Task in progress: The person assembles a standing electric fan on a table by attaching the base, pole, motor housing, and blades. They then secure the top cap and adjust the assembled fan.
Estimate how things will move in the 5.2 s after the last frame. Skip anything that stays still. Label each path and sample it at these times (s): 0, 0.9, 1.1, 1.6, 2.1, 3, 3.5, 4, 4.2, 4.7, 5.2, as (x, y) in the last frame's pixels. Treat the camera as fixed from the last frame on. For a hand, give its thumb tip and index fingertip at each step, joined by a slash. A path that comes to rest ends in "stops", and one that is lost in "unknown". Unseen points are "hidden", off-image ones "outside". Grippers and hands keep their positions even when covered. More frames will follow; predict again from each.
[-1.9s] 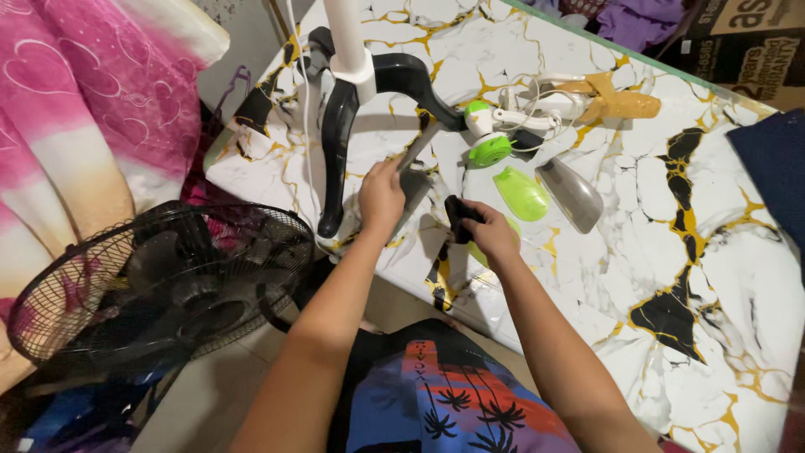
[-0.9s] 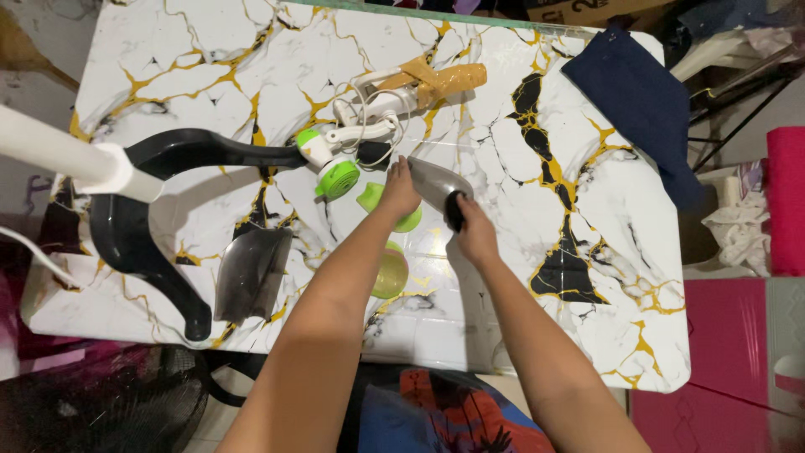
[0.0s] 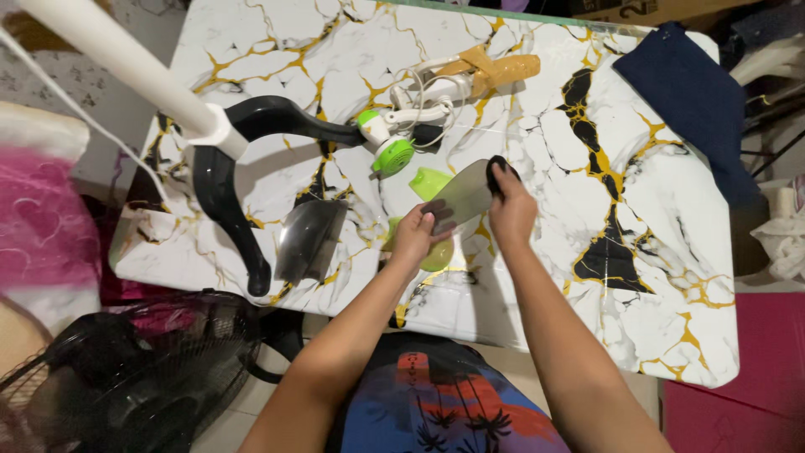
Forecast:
translucent gray fan blade: (460, 199) (411, 222) (426, 218) (416, 214) (403, 231) outside outside outside outside outside outside
translucent gray fan blade: (311, 240) (311, 240) (311, 240) (311, 240) (311, 240) (311, 240) (311, 240) (311, 240) (311, 240) (311, 240) (321, 228)
small black cloth: (497, 175) (450, 212) (395, 222) (447, 208) (503, 254) stops
left hand: (432, 213)/(442, 204) (386, 212)/(389, 194) (388, 206)/(392, 187) (383, 200)/(387, 182) (391, 201)/(366, 173) outside outside outside unknown
right hand: (492, 197)/(482, 170) (451, 222)/(435, 196) (421, 236)/(401, 205) (459, 235)/(439, 203) (429, 237)/(420, 198) (51, 59)/(31, 22) outside outside outside (217, 103)/(212, 59) (335, 245)/(337, 233)

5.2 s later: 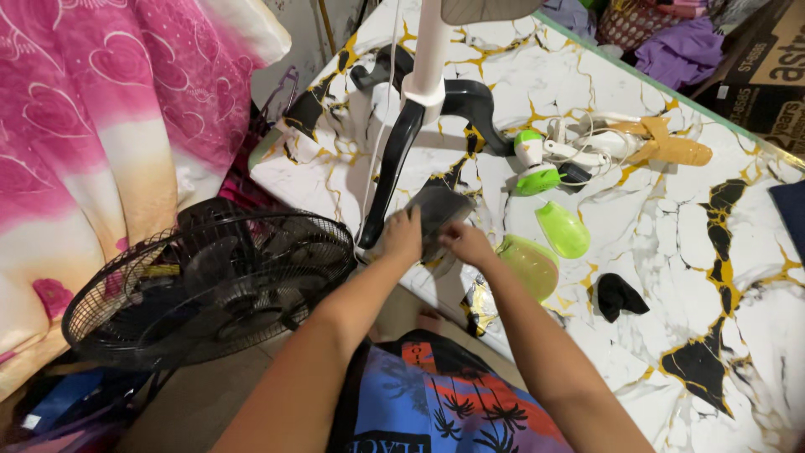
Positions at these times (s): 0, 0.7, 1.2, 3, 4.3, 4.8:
translucent gray fan blade: (436, 216) (599, 109) outside hidden outside outside
translucent gray fan blade: hidden (434, 267) (434, 267) (434, 267) (541, 152) hidden
left hand: (419, 232)/(417, 203) (507, 160)/(525, 95) outside outside (509, 166)/(510, 145) outside
right hand: (442, 238)/(446, 228) (522, 136)/(518, 120) outside (536, 27)/(524, 32) (513, 186)/(504, 174) outside

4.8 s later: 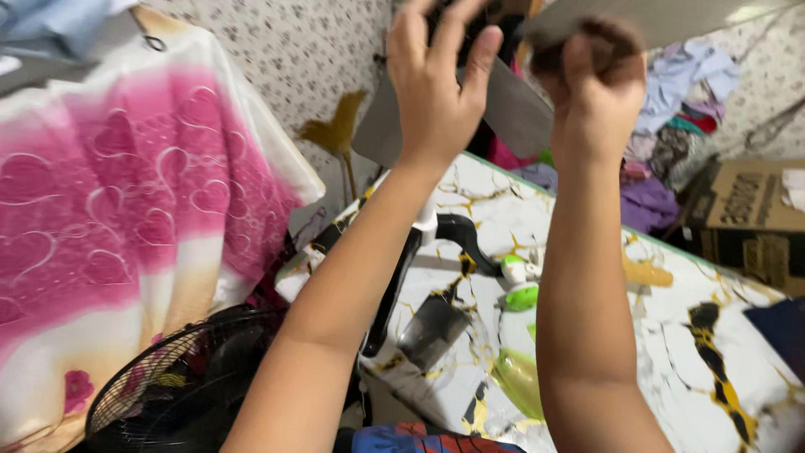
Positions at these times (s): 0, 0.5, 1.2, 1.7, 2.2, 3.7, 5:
translucent gray fan blade: (642, 20) outside outside outside hidden (521, 80) (521, 80)
translucent gray fan blade: (433, 332) (433, 332) (433, 332) (433, 332) (433, 332) outside outside
fan motor head with black hub on a white pole: (459, 28) (455, 16) outside (468, 17) hidden (447, 17) (474, 53)
left hand: (498, 33)/outside (476, 18)/outside (471, 15)/outside (492, 33)/outside (492, 173)/(500, 146) (478, 73)/(473, 47) (495, 85)/outside
right hand: (570, 45)/(582, 28) outside outside (535, 27)/(520, 23) (483, 188)/(478, 184) (554, 53)/(567, 31) (525, 13)/(523, 11)

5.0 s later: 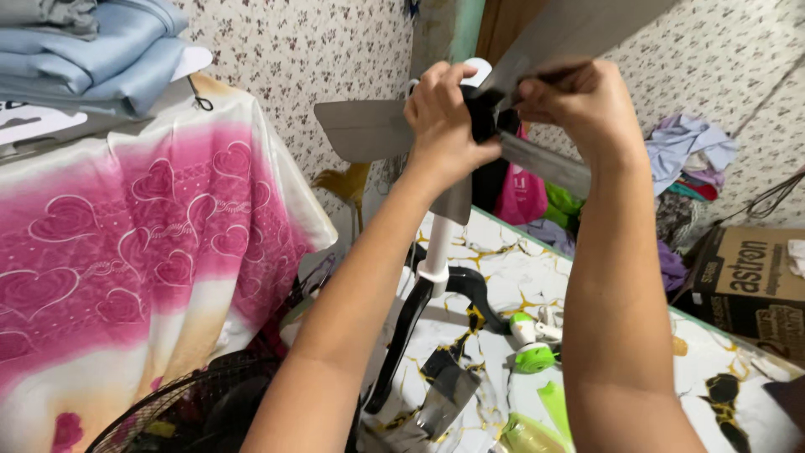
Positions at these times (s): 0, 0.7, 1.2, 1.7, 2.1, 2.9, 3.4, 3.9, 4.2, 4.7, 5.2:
translucent gray fan blade: (447, 400) (447, 400) (447, 400) (447, 363) (455, 335) (538, 383) (531, 380) (498, 329) (473, 315) (477, 316) (467, 297)
small black cloth: (610, 409) (610, 409) (610, 409) (610, 409) (610, 409) (627, 406) (591, 301) (520, 273) (522, 277) (494, 258) (486, 368)
fan motor head with black hub on a white pole: (478, 113) (483, 92) hidden hidden hidden hidden hidden hidden hidden hidden hidden
left hand: (496, 141)/(467, 62) (476, 117)/(452, 86) (496, 214)/(497, 179) (437, 367)/(437, 343) (437, 357)/(434, 340) (534, 367)/(542, 364) (526, 359)/(529, 353) (493, 320)/(492, 316) (460, 307)/(459, 301) (474, 307)/(475, 299) (459, 284)/(457, 275)

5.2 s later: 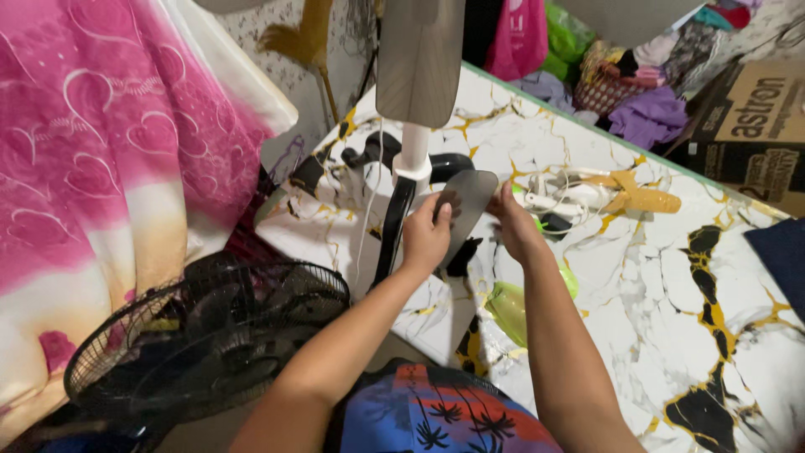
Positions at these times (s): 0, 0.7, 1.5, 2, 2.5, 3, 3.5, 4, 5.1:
translucent gray fan blade: (462, 214) outside outside outside outside outside hidden hidden hidden
left hand: (451, 202)/(449, 190) outside outside outside outside outside (396, 95)/(400, 123) (434, 109)/(344, 35) (499, 283)/(508, 259)
right hand: (499, 200)/(484, 198) outside outside outside outside outside (464, 97)/(469, 79) (459, 98)/(469, 55) (520, 306)/(522, 287)

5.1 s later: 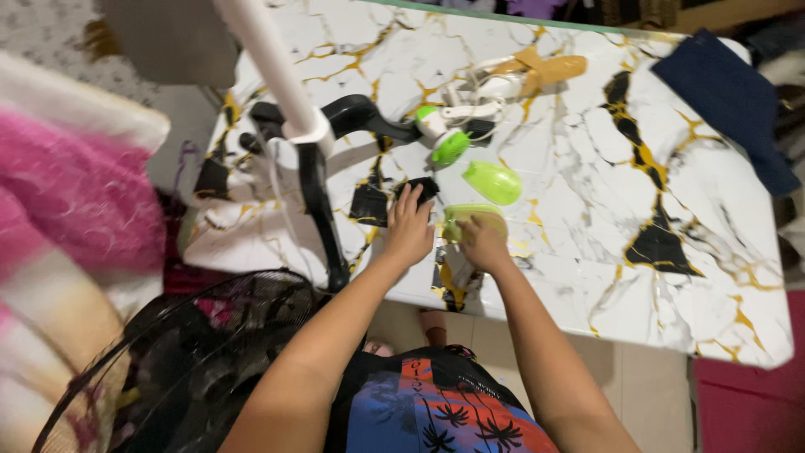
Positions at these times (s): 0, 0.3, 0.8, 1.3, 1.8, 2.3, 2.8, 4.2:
small black cloth: (420, 191) (420, 191) (420, 191) (417, 200) (399, 208) (389, 260) stops
black plastic cap: (479, 128) (479, 128) (480, 148) (461, 201) (449, 201) (414, 233) stops
left hand: (432, 228)/(432, 202) (463, 224)/(464, 199) (467, 203)/(464, 181) (426, 225)/(411, 206) (421, 218)/(410, 194) (324, 114)/(302, 81) (271, 36)/outside outside
right hand: (464, 239)/(460, 220) (484, 217)/(483, 198) (482, 175)/(482, 167) (469, 185)/(469, 181) (442, 194)/(451, 185) (325, 67)/(318, 47) outside outside

